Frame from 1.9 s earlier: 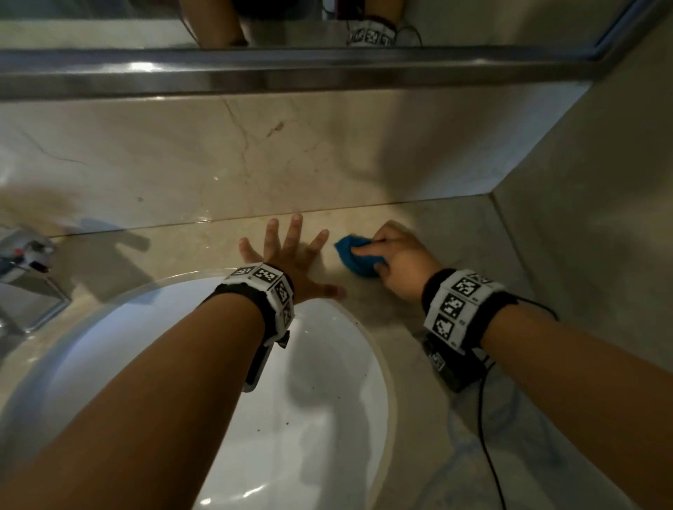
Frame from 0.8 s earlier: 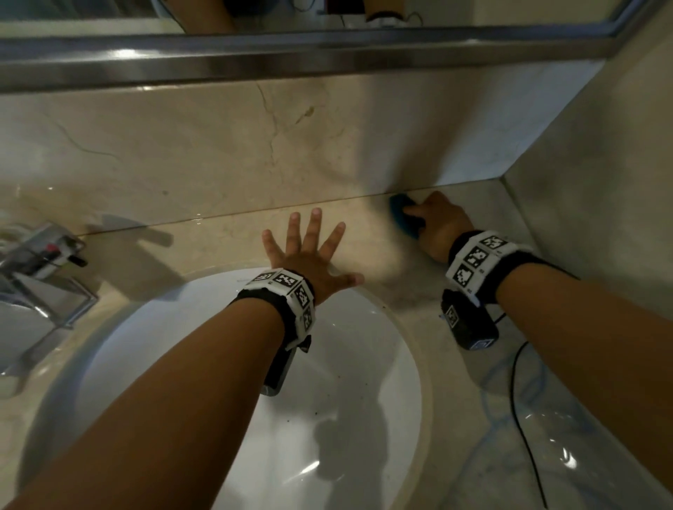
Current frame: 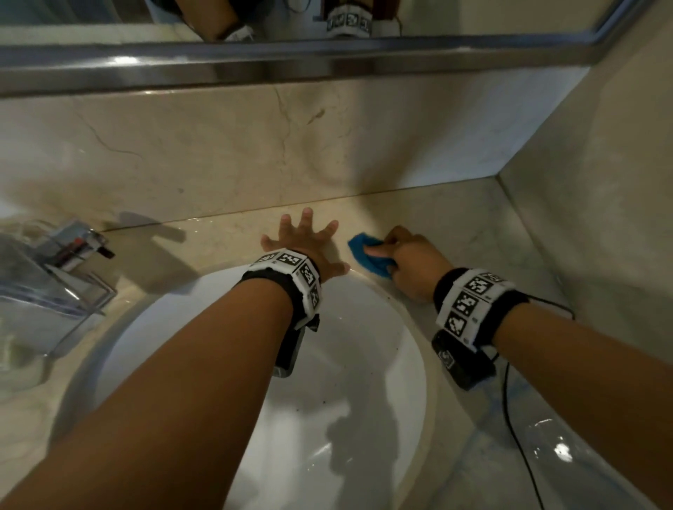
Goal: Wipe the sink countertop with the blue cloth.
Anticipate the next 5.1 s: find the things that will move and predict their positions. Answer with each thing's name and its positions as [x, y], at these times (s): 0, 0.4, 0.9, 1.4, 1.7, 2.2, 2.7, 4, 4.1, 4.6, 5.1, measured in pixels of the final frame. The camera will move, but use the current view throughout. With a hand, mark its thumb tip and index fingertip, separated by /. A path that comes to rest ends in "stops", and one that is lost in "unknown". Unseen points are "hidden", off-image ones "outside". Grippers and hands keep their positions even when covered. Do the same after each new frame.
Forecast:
blue cloth: [369, 256] [403, 205] [421, 208] [380, 288] [412, 294] [384, 254] [430, 202] [473, 223] [450, 236] [421, 245] [483, 248]
left hand: [347, 268]/[335, 220] [350, 269]/[338, 217] [350, 270]/[338, 218] [349, 271]/[338, 218] [351, 270]/[339, 218] [350, 270]/[338, 216] [349, 272]/[338, 217] [350, 270]/[339, 217] [350, 271]/[340, 217] [348, 270]/[339, 217] [390, 293]/[374, 231]
right hand: [387, 262]/[367, 245] [410, 223]/[402, 196] [429, 221]/[420, 200] [394, 294]/[369, 280] [432, 284]/[401, 285] [401, 259]/[381, 243] [440, 211]/[430, 191] [487, 241]/[478, 215] [468, 250]/[455, 226] [434, 257]/[420, 237] [491, 261]/[482, 248]

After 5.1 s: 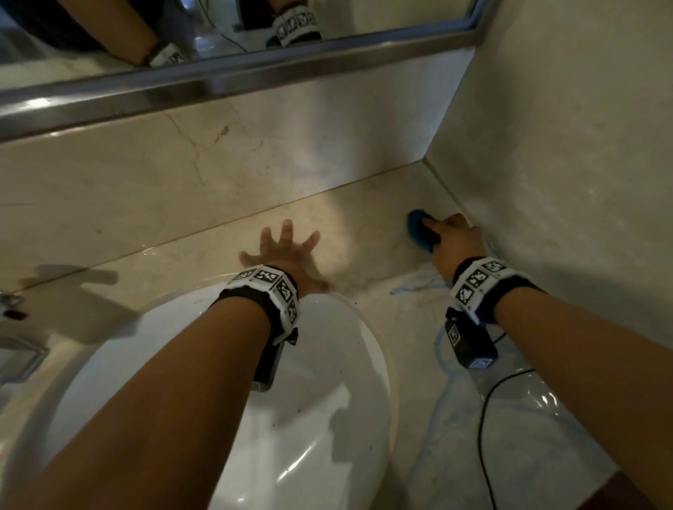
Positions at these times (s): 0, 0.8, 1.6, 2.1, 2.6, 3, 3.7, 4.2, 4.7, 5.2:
blue cloth: [422, 230] [350, 257] [379, 238] [374, 256] [398, 258] [372, 248] [372, 240] [363, 258] [344, 269] [385, 256]
right hand: [431, 241]/[421, 230] [367, 257]/[346, 240] [392, 244]/[379, 225] [385, 260]/[375, 244] [417, 256]/[388, 243] [386, 252]/[367, 235] [387, 242]/[367, 225] [380, 256]/[357, 238] [360, 275]/[339, 255] [395, 271]/[380, 248]

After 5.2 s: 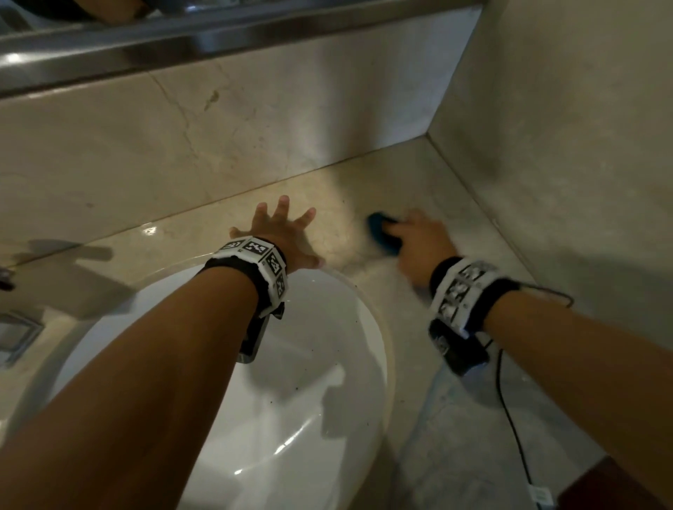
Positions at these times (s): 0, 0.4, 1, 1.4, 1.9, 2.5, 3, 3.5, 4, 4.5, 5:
blue cloth: [384, 233] [439, 211] [448, 211] [366, 294] [442, 214] [384, 292] [389, 275] [396, 275] [388, 274] [415, 259] [431, 274]
left hand: [328, 266]/[314, 208] [328, 264]/[313, 209] [327, 265]/[313, 209] [347, 261]/[338, 216] [352, 266]/[338, 216] [345, 272]/[334, 223] [345, 275]/[337, 219] [348, 276]/[339, 219] [354, 277]/[338, 217] [381, 299]/[365, 230] [375, 301]/[368, 230]
right hand: [395, 248]/[379, 225] [455, 223]/[441, 202] [460, 228]/[449, 205] [384, 290]/[359, 278] [454, 233]/[444, 204] [399, 287]/[376, 268] [412, 277]/[391, 264] [416, 280]/[394, 262] [411, 279]/[390, 259] [433, 273]/[416, 252] [445, 284]/[431, 263]

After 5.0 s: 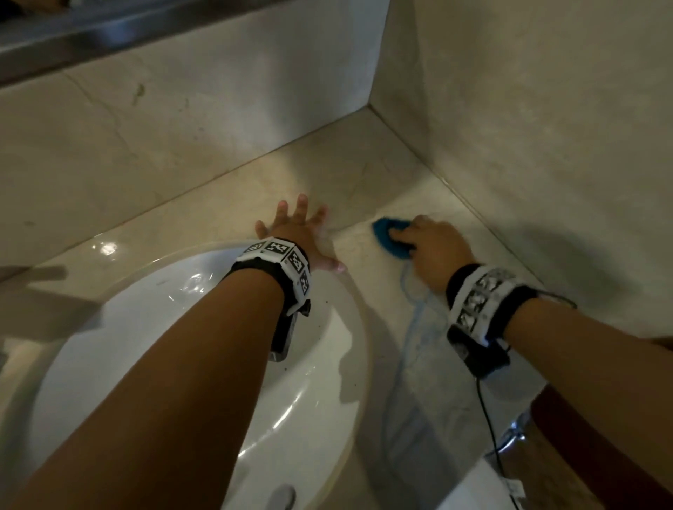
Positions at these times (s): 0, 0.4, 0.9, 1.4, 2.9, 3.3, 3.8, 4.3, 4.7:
blue cloth: [392, 238] [439, 204] [426, 215] [443, 208] [389, 284] [386, 280] [389, 286] [405, 266] [433, 239]
left hand: [343, 271]/[326, 206] [343, 270]/[325, 206] [343, 269]/[325, 206] [344, 269]/[326, 206] [361, 286]/[347, 219] stops
right hand: [406, 244]/[390, 228] [453, 216]/[443, 198] [441, 228]/[430, 209] [454, 223]/[447, 202] [412, 285]/[385, 268] [406, 288]/[381, 268] [408, 292]/[383, 275] [424, 277]/[400, 254] [444, 257]/[431, 234]

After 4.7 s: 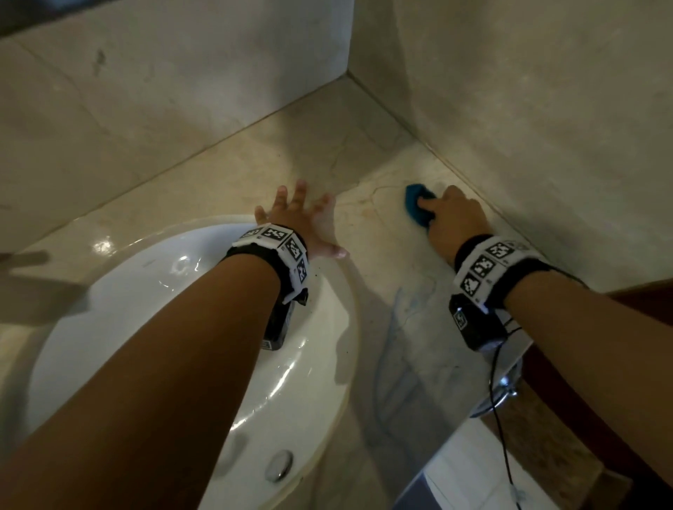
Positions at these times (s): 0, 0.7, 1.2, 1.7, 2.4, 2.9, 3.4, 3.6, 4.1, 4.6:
blue cloth: [419, 205] [389, 248] [401, 227] [414, 176] [358, 229] [435, 195] [446, 195] [396, 254] [421, 246] [448, 244]
left hand: [347, 254]/[332, 190] [347, 255]/[332, 189] [347, 255]/[331, 190] [345, 255]/[330, 192] [332, 239]/[329, 191] [353, 270]/[345, 199] stops
right hand: [430, 222]/[417, 200] [409, 255]/[385, 234] [416, 239]/[396, 216] [430, 194]/[416, 165] [369, 233]/[358, 220] [449, 211]/[433, 193] [461, 214]/[448, 190] [417, 260]/[394, 241] [441, 257]/[417, 236] [464, 259]/[445, 233]

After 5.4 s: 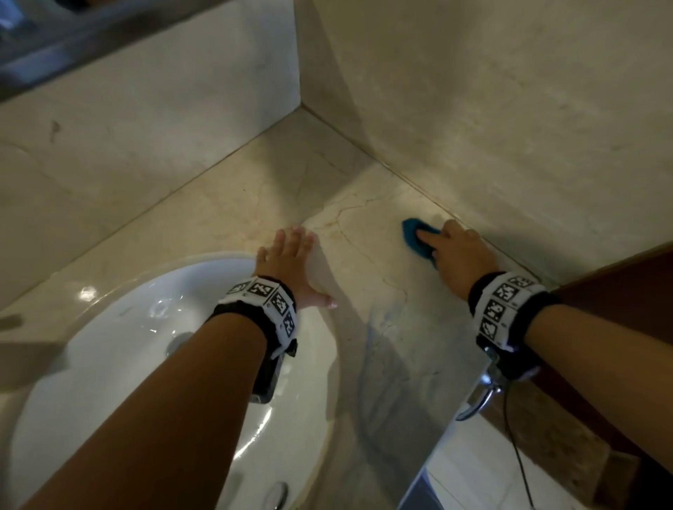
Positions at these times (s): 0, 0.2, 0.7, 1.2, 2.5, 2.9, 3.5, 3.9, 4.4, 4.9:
blue cloth: [420, 239] [392, 234] [408, 220] [413, 237] [434, 276] [484, 265] [499, 281] [486, 273] [497, 272] [445, 264]
left hand: [335, 303]/[312, 230] [335, 303]/[314, 229] [336, 303]/[313, 228] [337, 304]/[313, 228] [372, 306]/[361, 239] [372, 305]/[361, 237] [372, 306]/[361, 238] [371, 304]/[361, 237] [372, 306]/[361, 238] [357, 313]/[355, 249]
right hand: [434, 251]/[420, 227] [408, 250]/[388, 226] [421, 237]/[404, 214] [429, 245]/[413, 225] [452, 289]/[429, 265] [500, 281]/[485, 257] [515, 303]/[499, 275] [508, 290]/[490, 263] [518, 287]/[507, 270] [461, 273]/[446, 250]

